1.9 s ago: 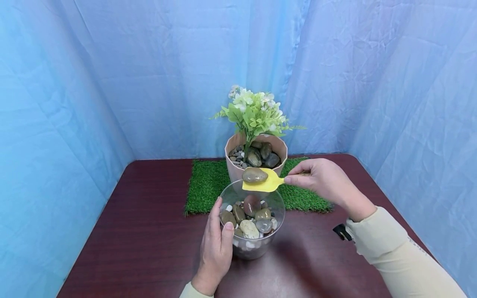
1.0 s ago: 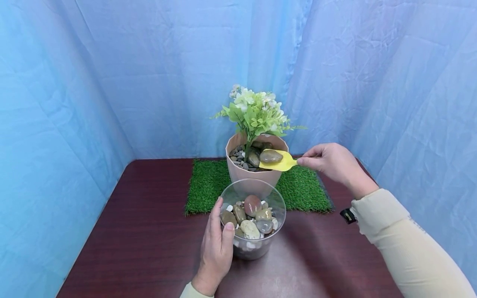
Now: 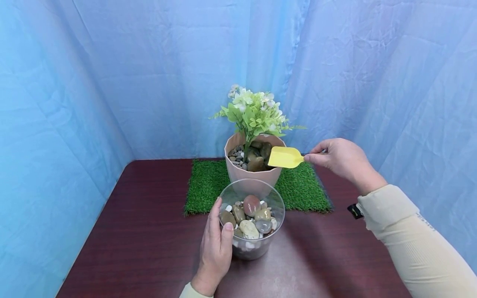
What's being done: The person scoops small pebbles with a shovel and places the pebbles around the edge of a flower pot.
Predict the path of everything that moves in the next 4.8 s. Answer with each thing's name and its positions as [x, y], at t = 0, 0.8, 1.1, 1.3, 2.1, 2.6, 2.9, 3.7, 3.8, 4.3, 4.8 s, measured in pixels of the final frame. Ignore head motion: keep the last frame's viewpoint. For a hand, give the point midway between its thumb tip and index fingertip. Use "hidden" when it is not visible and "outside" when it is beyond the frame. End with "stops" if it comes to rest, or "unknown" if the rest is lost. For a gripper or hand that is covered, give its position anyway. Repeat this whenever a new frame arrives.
small yellow shovel with wooden handle: [291, 158] [289, 159] [287, 160] [286, 161] [274, 185] [273, 192] [274, 195] [269, 196] stops
right hand: [307, 158] [305, 159] [304, 161] [303, 162] [295, 186] [295, 192] [301, 193] [293, 194] [293, 194] [295, 196] [290, 202]

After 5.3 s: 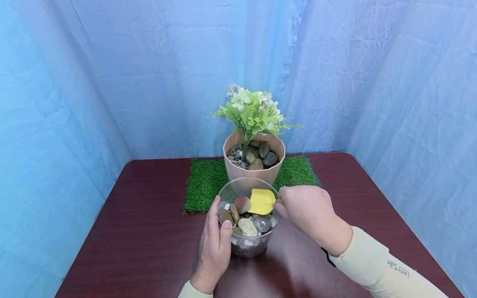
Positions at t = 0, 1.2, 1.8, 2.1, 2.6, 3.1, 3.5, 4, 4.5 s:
small yellow shovel with wooden handle: [265, 201] [257, 204] [255, 204] [254, 204] [253, 204] [252, 204] stops
smooth reddish-brown pebble: [241, 204] [240, 202] [239, 198] [238, 197] [239, 200] [239, 200] [235, 201] stops
right hand: [288, 204] [275, 211] [275, 210] [272, 211] [269, 210] [269, 210] [262, 211] [260, 210] [263, 206]

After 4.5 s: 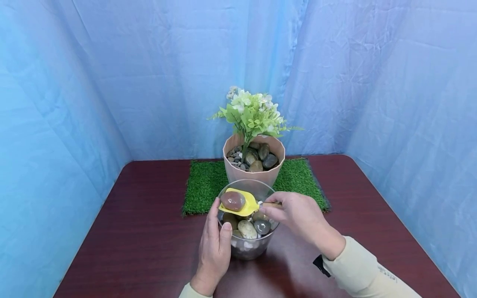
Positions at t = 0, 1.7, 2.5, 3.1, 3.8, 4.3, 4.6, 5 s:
small yellow shovel with wooden handle: [249, 204] [270, 170] [274, 159] [270, 160] [266, 163] stops
smooth reddish-brown pebble: [233, 200] [253, 166] [258, 155] [255, 158] [251, 163] [250, 165] [245, 168] [244, 168]
right hand: [263, 208] [284, 173] [286, 160] [283, 161] [278, 161] stops

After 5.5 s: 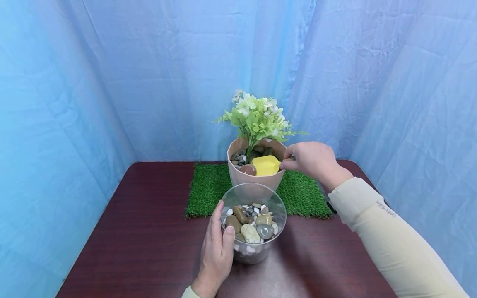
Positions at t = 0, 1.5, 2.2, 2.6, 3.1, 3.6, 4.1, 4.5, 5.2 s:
small yellow shovel with wooden handle: [270, 166] [275, 161] [270, 175] [269, 189] [266, 202] [264, 206] [261, 208] [260, 211] [258, 215]
right hand: [284, 165] [292, 163] [291, 178] [290, 190] [285, 199] [288, 200] [286, 201] [282, 206] [278, 212]

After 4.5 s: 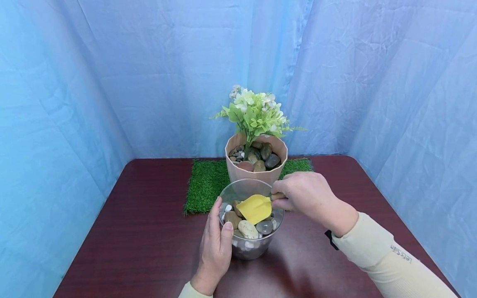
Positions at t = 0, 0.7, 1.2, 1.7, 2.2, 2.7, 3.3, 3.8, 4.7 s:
small yellow shovel with wooden handle: [259, 207] [256, 212] [253, 214] [251, 216] [251, 217] [249, 216] [249, 214] [250, 210] [255, 206]
rough cream-white pebble: [248, 229] [239, 231] [237, 230] [237, 230] [236, 231] [235, 227] [234, 225] [234, 221] [237, 215]
right hand: [280, 203] [276, 208] [272, 209] [269, 210] [269, 211] [265, 211] [266, 210] [267, 207] [272, 203]

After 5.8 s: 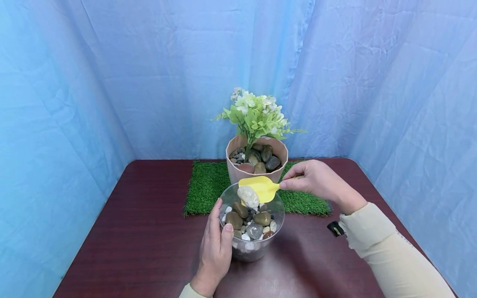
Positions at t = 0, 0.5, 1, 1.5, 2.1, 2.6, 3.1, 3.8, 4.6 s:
small yellow shovel with wooden handle: [265, 189] [270, 176] [277, 164] [280, 156] stops
rough cream-white pebble: [248, 197] [253, 182] [260, 167] [263, 159] [266, 158] [267, 160] [259, 172] stops
right hand: [282, 186] [287, 174] [293, 163] [296, 156] [297, 153] [299, 153] [298, 152] [298, 152] [299, 158]

